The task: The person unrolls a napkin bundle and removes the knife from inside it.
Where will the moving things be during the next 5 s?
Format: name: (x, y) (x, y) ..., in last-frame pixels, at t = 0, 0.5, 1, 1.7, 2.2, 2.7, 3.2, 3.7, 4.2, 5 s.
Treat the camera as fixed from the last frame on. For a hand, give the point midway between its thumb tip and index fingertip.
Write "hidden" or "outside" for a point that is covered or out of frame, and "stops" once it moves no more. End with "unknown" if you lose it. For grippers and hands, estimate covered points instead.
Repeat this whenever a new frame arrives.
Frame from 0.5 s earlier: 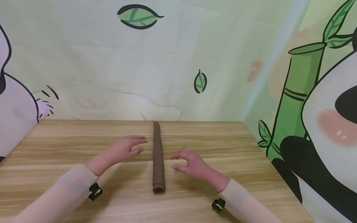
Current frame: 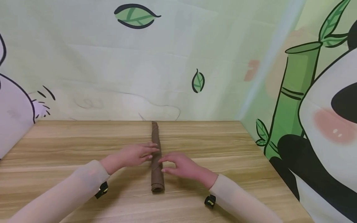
left hand: (155, 150) (156, 152) (157, 153) (157, 154) (157, 154) (157, 154) (157, 154) (157, 154) (157, 154) (159, 163)
right hand: (160, 162) (158, 162) (159, 162) (161, 163) (161, 163) (163, 168) (168, 167) (179, 170) (185, 174) (168, 172)

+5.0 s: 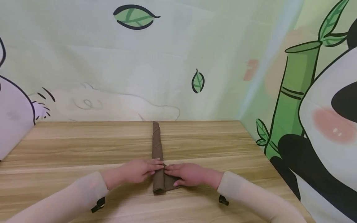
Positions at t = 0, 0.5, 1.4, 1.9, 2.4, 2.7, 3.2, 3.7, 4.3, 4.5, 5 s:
brown cloth napkin: (160, 163) (163, 163) (163, 164) (164, 165) (166, 165) (165, 165) (169, 165) (171, 164) stops
left hand: (159, 163) (160, 163) (159, 171) (154, 172) (157, 171) (160, 178) (156, 175) (151, 175) (160, 176) (158, 176) (156, 175)
right hand: (168, 172) (174, 172) (172, 172) (177, 172) (177, 170) (170, 171) (178, 169) (182, 168) (171, 166) (172, 167) (176, 167)

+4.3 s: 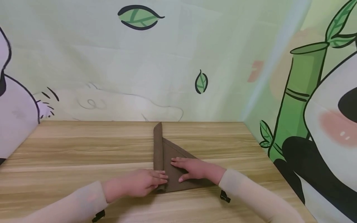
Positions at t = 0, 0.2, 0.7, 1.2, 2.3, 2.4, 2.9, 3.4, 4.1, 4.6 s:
brown cloth napkin: (173, 165) (174, 165) (176, 164) (178, 165) (179, 166) stops
left hand: (163, 177) (161, 177) (158, 176) (152, 178) (155, 178) (153, 179) (153, 174) (161, 180) (153, 178) (162, 180)
right hand: (174, 167) (175, 168) (179, 167) (184, 167) (177, 166) (178, 166) (177, 161) (171, 162) (180, 162) (171, 162)

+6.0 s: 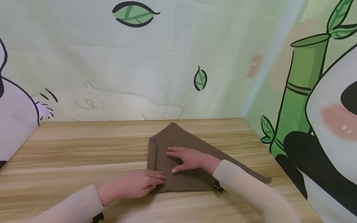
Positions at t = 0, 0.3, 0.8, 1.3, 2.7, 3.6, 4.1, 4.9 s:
iridescent purple knife: hidden hidden (152, 143) (152, 143) (144, 151) (143, 151) (140, 150) (135, 153)
left hand: (160, 178) (159, 179) (151, 177) (157, 177) (144, 177) (143, 181) (138, 180) (136, 178)
right hand: (169, 158) (168, 162) (174, 162) (170, 159) (165, 161) (153, 163) unknown

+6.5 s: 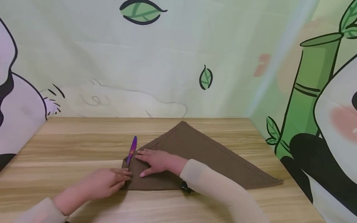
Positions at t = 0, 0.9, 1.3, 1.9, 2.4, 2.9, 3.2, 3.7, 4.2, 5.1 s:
iridescent purple knife: (130, 157) (124, 160) (120, 161) (120, 161) (119, 160) (112, 161) (112, 161) (111, 161) (108, 162) (105, 162)
left hand: (131, 176) (124, 176) (118, 175) (122, 179) (117, 178) (109, 178) (110, 178) (111, 180) (104, 178) (96, 175)
right hand: (140, 161) (137, 164) (137, 164) (127, 167) unknown

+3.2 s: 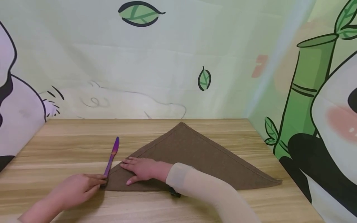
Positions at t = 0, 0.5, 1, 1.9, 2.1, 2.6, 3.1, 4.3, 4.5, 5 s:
left hand: (109, 179) (109, 181) (102, 179) (95, 176) (97, 179) (96, 176) (104, 160) (107, 164) (108, 164) unknown
right hand: (126, 169) (117, 175) unknown

